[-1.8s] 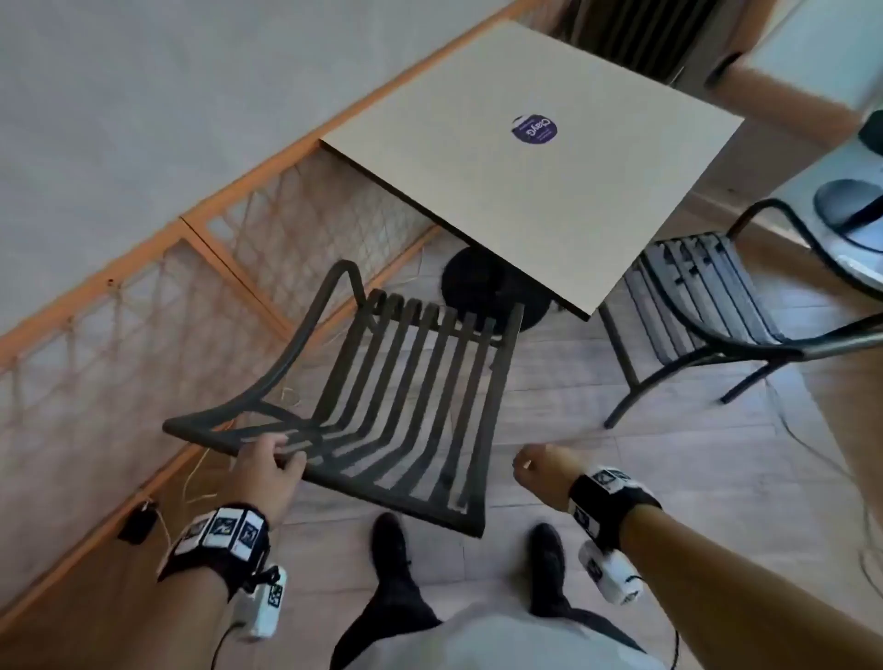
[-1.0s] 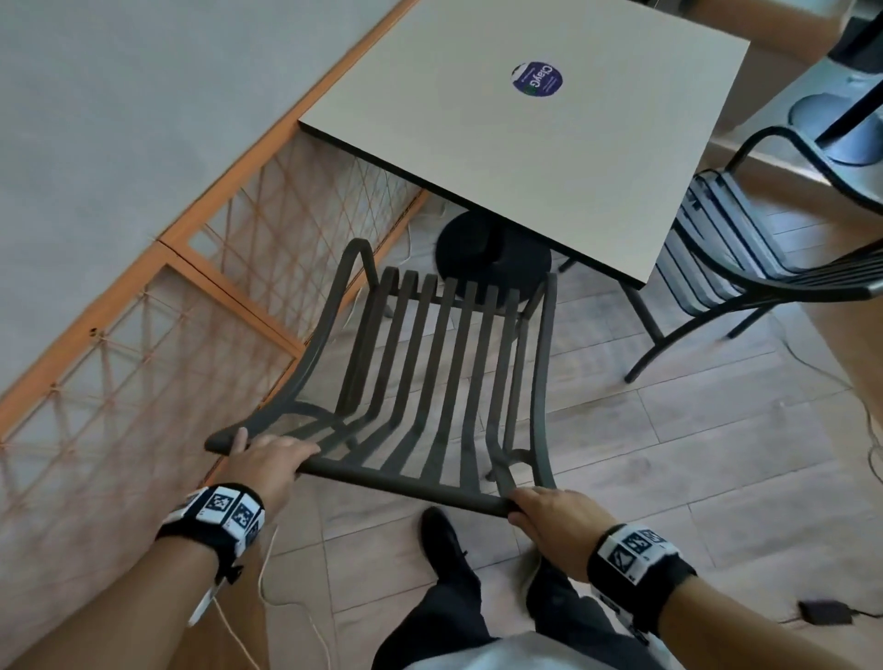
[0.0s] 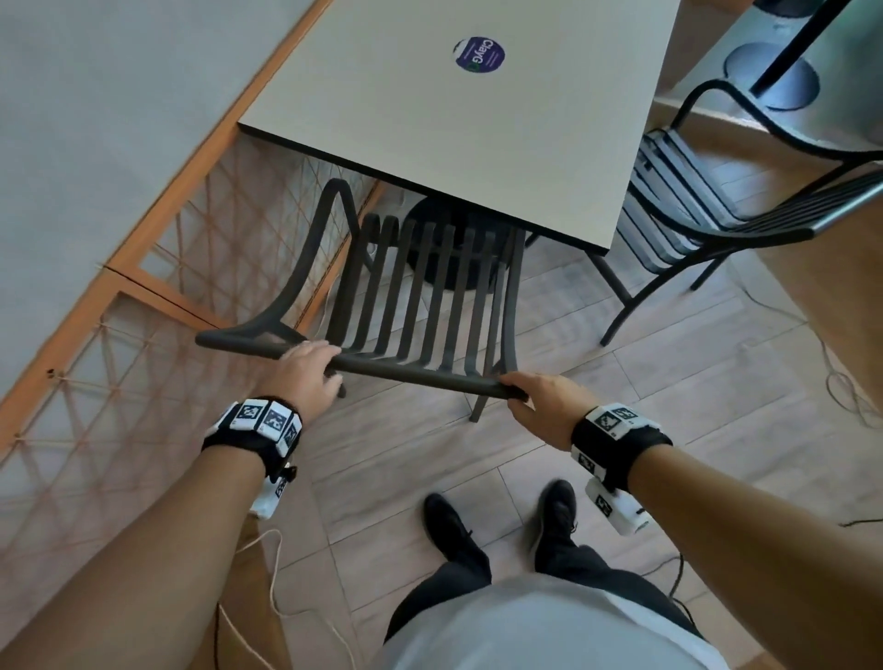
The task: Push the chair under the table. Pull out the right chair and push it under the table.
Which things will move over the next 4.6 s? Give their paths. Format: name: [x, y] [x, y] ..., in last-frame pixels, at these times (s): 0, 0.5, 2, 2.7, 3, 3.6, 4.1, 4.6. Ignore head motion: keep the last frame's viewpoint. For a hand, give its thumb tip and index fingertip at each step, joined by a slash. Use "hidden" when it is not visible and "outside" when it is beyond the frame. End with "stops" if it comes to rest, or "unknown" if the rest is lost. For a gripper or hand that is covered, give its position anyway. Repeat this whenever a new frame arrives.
dark slatted metal armchair: [407, 311] [437, 336] stops
dark slatted metal armchair: [717, 207] [717, 207] [717, 207] [721, 202] [721, 207] [733, 248] [708, 224] [686, 196]
left hand: [340, 375]/[338, 346] [442, 500]/[434, 494] unknown
right hand: [513, 398]/[501, 386] [597, 515]/[590, 505] unknown

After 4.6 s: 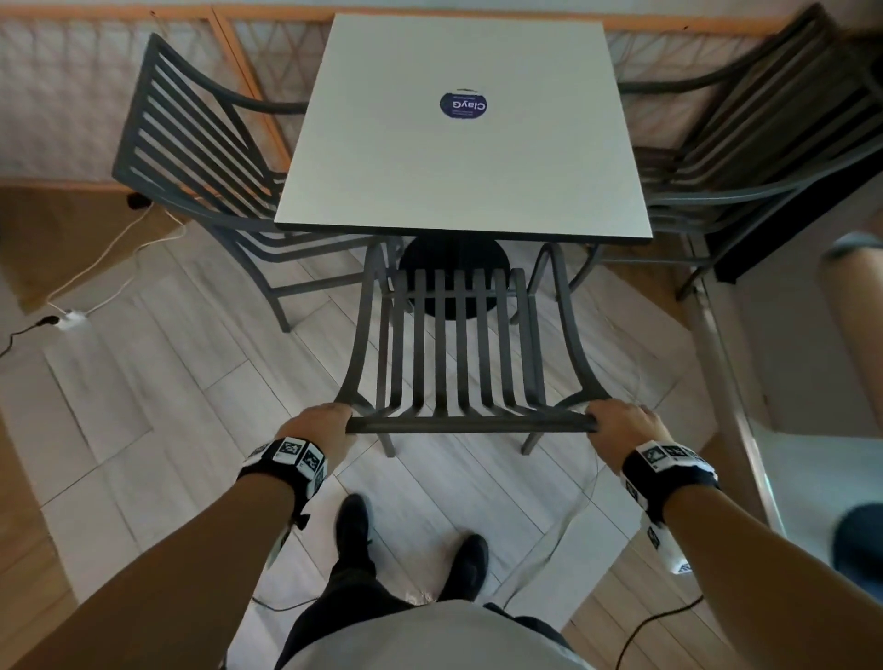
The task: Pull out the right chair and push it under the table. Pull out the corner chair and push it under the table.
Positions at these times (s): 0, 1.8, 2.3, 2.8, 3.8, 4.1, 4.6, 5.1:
dark slatted metal armchair: [462, 362] [833, 78] stops
dark slatted metal armchair: [724, 152] [724, 152] [724, 152] [724, 152] hidden hidden [763, 128] [757, 125]

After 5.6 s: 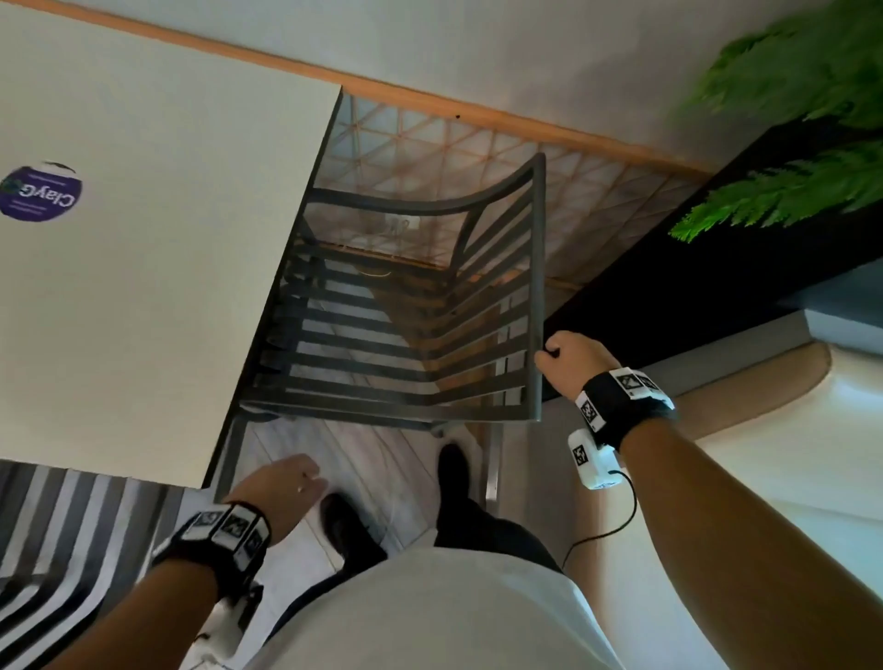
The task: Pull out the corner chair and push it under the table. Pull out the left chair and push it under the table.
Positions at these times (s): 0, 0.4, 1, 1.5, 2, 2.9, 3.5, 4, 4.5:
dark slatted metal armchair: [421, 318] [446, 300] [431, 294] [424, 304] [415, 292] [416, 295] [421, 331] stops
left hand: [323, 480]/[316, 479] [484, 373]/[470, 372] [549, 394]/[510, 365] [524, 406]/[496, 365] [522, 379]/[489, 345] [529, 386]/[493, 358] [358, 473]/[331, 470] outside outside
right hand: [537, 353]/[549, 359] [553, 297]/[561, 304] [520, 237]/[531, 227] [520, 231]/[538, 212] [500, 214]/[508, 209] [501, 227]/[508, 234] [518, 395]/[525, 397] [426, 582]/[432, 565] outside

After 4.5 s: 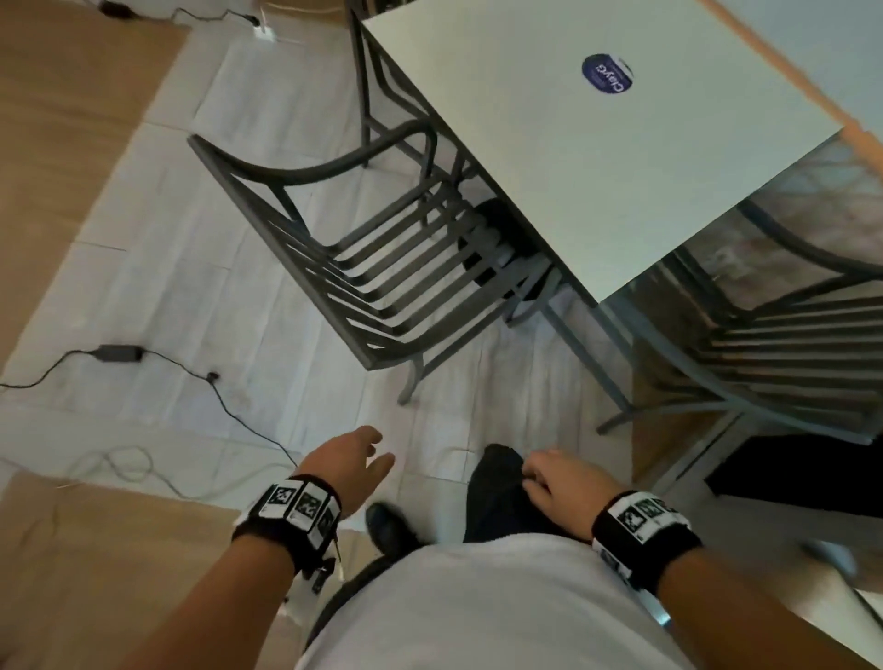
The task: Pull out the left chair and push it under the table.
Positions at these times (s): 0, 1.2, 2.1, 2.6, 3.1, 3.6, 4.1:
dark slatted metal armchair: [373, 269] [370, 250] [383, 264] [380, 257] [377, 261] [379, 257] [379, 254]
left hand: [392, 452]/[379, 435] [192, 245]/[198, 241] [212, 171]/[244, 179] [205, 144]/[231, 156] [210, 157]/[240, 167] [214, 152]/[240, 158] [205, 155]/[230, 151]
right hand: [524, 481]/[527, 477] [298, 298]/[326, 302] [369, 326]/[374, 341] [333, 334]/[345, 342] [353, 345]/[363, 350] [345, 337]/[356, 343] [342, 326]/[344, 344]

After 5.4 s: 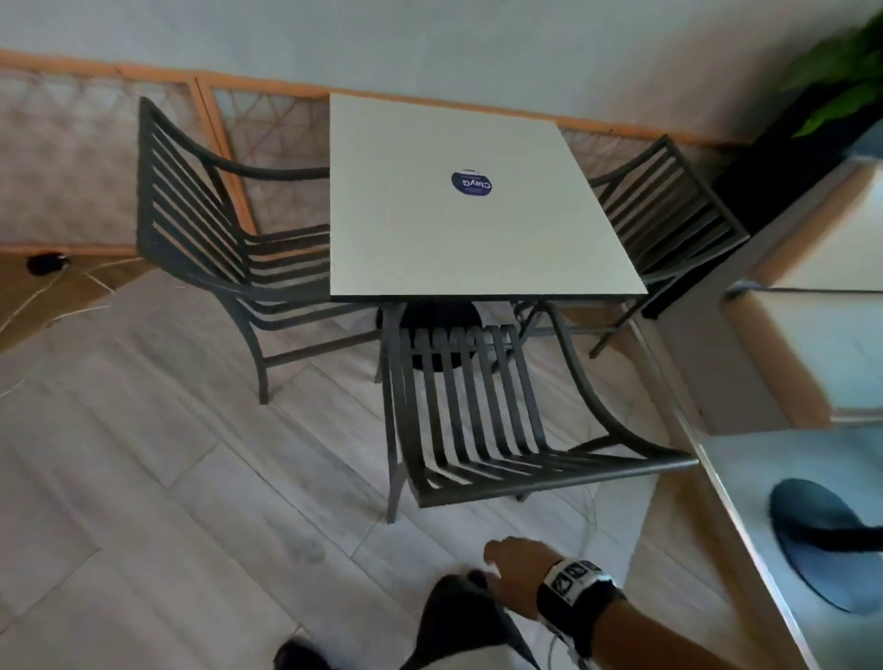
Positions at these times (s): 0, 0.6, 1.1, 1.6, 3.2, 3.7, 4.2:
dark slatted metal armchair: [241, 249] [241, 249] [241, 249] [241, 249] [251, 217] [256, 225] [260, 217]

